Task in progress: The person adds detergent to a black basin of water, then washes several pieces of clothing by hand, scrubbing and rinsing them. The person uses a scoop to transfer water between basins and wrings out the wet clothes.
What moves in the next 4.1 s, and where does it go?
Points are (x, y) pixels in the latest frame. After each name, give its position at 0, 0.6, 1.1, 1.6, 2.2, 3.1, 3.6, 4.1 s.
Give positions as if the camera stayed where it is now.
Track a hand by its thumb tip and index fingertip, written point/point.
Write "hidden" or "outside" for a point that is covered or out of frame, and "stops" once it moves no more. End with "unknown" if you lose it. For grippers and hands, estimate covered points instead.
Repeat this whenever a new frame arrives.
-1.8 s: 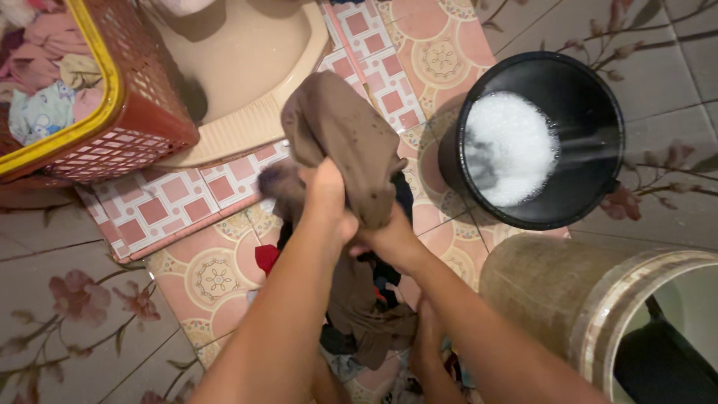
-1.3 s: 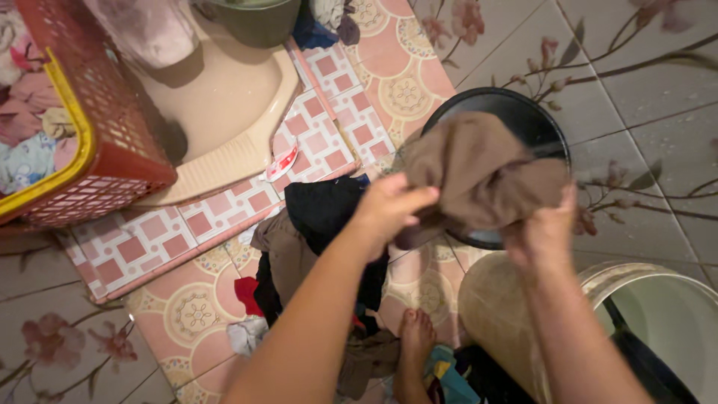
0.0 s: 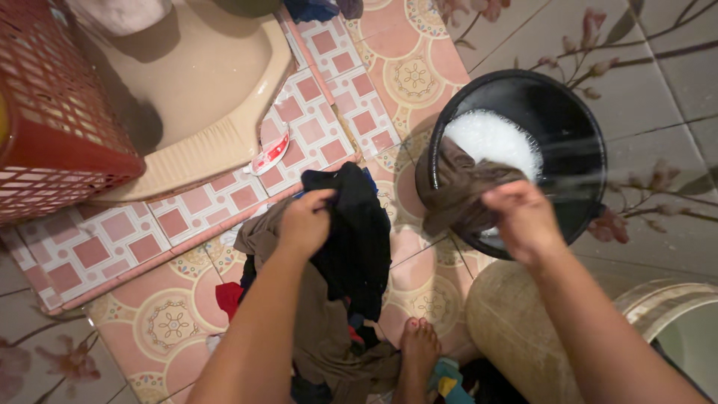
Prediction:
brown garment: (466, 191) (485, 124) (485, 124) (485, 124) (485, 124) (485, 124) (485, 124) hidden
taupe brown garment: (317, 312) (309, 327) (329, 289) (622, 198) (486, 162) (455, 197) stops
black garment: (357, 230) (328, 262) (328, 262) (328, 262) (328, 262) (328, 262) (253, 249) (446, 178)
left hand: (323, 207)/(331, 191) (310, 271)/(310, 258) (293, 186)/(325, 204) (483, 164)/(484, 170) (358, 177)/(354, 175) (276, 216)/(281, 220) (278, 261)/(275, 225) (394, 137)/(407, 122)
right hand: (495, 195)/(506, 189) (367, 281)/(360, 240) (385, 210)/(368, 184) (594, 188)/(574, 180) (444, 177)/(472, 132) (332, 259)/(340, 210) (308, 259)/(301, 243) (459, 174)/(478, 136)

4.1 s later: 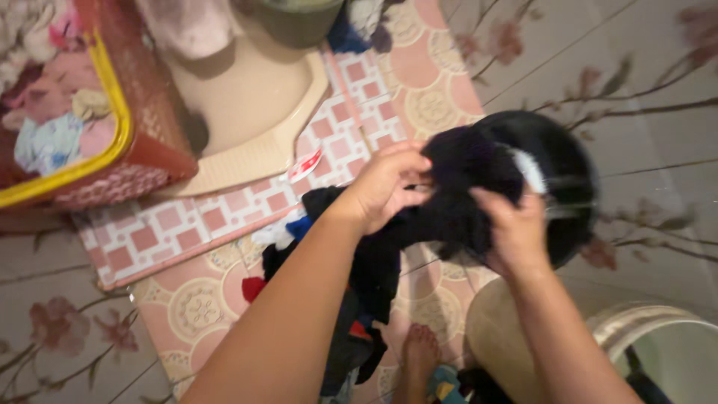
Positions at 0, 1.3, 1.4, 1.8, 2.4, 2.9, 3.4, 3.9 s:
black garment: (466, 191) (484, 173) (484, 173) (484, 173) (484, 173) hidden hidden hidden
small black garment: (376, 269) (352, 222) (356, 237) (351, 218) (593, 174) (501, 172) stops
bunch of blue and red-trimmed charcoal clothes: (350, 337) (350, 337) (350, 337) (350, 337) (350, 337) (350, 337) (332, 271) (332, 276)
left hand: (423, 160)/(433, 149) (332, 222)/(306, 206) (315, 222)/(300, 208) (320, 206)/(313, 180) (605, 171)/(599, 128) (430, 184)/(433, 175) (304, 227)/(305, 219) (312, 259)/(300, 232)
right hand: (473, 192)/(489, 163) (352, 264)/(344, 260) (373, 243)/(367, 243) (378, 230)/(384, 224) (582, 184)/(652, 159) (504, 190)/(511, 172) (346, 251)/(350, 221) (340, 247)/(337, 241)

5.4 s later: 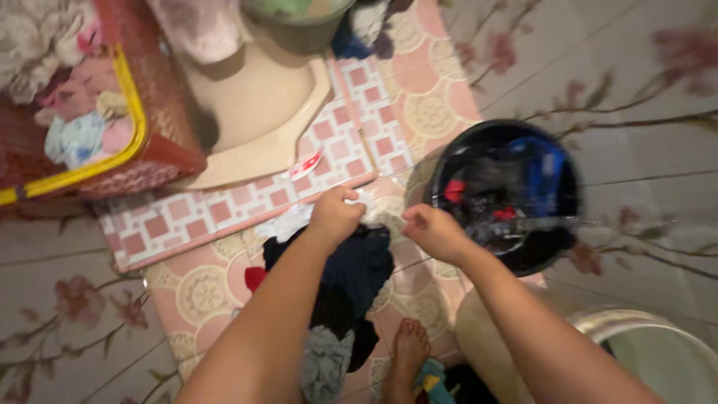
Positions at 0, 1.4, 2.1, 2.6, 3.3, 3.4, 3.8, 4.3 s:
bunch of navy, black and white clothes: (348, 260) (464, 213) (498, 191) (399, 202) stops
bunch of grey, red and black clothes: (331, 353) (331, 353) (331, 353) (331, 353) (323, 299) (321, 292) (343, 215) (534, 177)
left hand: (360, 206)/(353, 197) (437, 203)/(448, 168) (456, 173)/(454, 149) (308, 243)/(306, 231) (292, 277)/(291, 270) (290, 277)/(288, 269) (312, 212)/(305, 212) (486, 188)/(474, 186)
right hand: (407, 231)/(410, 220) (502, 209)/(487, 184) (538, 210)/(536, 180) (366, 269)/(366, 247) (326, 286)/(316, 285) (331, 278)/(318, 272) (379, 238)/(372, 204) (589, 215)/(595, 163)

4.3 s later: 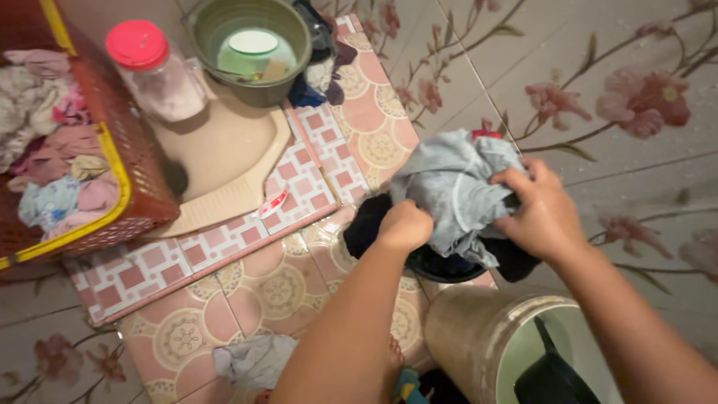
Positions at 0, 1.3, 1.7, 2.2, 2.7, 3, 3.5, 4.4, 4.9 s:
bunch of grey, red and black clothes: (460, 196) hidden (443, 190) (443, 190) (443, 190) (443, 190) (443, 190) (477, 196) (455, 203)
off-white cloth: (256, 359) (273, 353) (261, 359) (396, 265) (459, 207) (447, 207) (447, 207) (467, 210) (446, 218)
left hand: (423, 209)/(415, 208) (226, 328)/(225, 325) (223, 342)/(213, 340) (385, 236)/(376, 227) (548, 200)/(525, 183) (601, 200)/(593, 197) (620, 205)/(620, 209) (434, 238)/(459, 203) (424, 227)/(442, 206)
right hand: (498, 225)/(495, 182) (295, 361)/(291, 347) (267, 345)/(280, 351) (433, 230)/(429, 249) outside outside outside (440, 228)/(470, 209) (430, 225)/(458, 217)

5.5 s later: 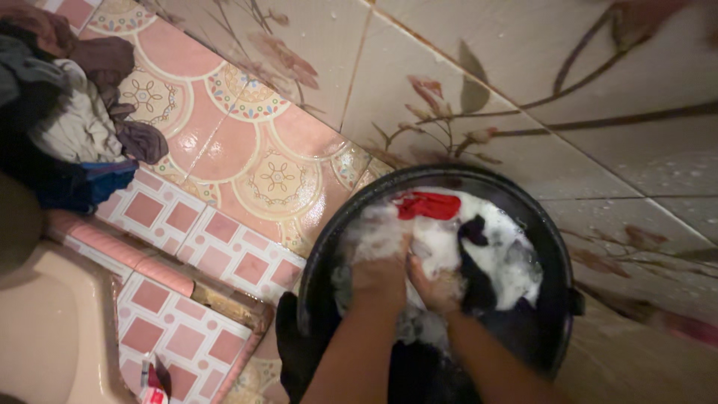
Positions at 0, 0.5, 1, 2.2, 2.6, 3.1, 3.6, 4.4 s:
bunch of navy, black and white clothes: (294, 342) (294, 342) (393, 338) (408, 323) (408, 323) (408, 323) (416, 281) (427, 314)
bunch of grey, red and black clothes: (432, 213) (422, 205) (431, 229) hidden (482, 187) (425, 210) (422, 195) (395, 203)
off-white cloth: (421, 252) (404, 246) (415, 267) hidden hidden hidden hidden hidden
left hand: (400, 261)/(403, 246) (378, 248)/(387, 232) (381, 244)/(395, 231) (387, 238)/(380, 227) (528, 225)/(493, 233) (391, 248)/(379, 249) (372, 253)/(365, 243) (390, 280)/(381, 214)
right hand: (401, 267)/(416, 247) (401, 274)/(423, 229) (466, 304)/(482, 299) (424, 217)/(436, 207) (532, 228)/(527, 226) (401, 396)/(401, 344) (448, 236)/(465, 200) (394, 296)/(401, 220)

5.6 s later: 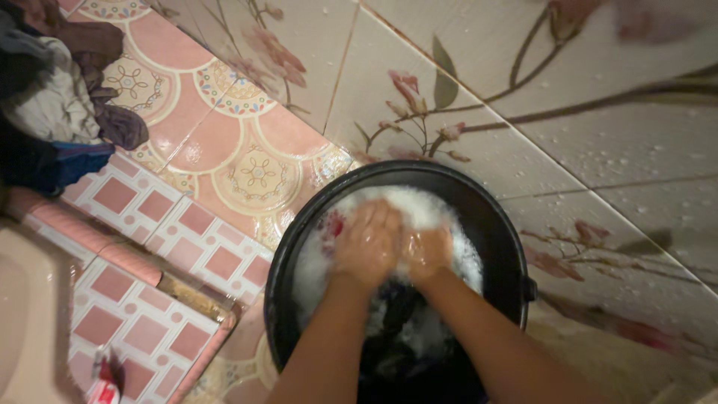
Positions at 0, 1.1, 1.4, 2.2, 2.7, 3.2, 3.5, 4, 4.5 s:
bunch of grey, red and black clothes: (342, 230) outside stops
left hand: (396, 234)/(394, 218) (705, 301)/(677, 296) unknown
right hand: (398, 235)/(405, 233) outside unknown

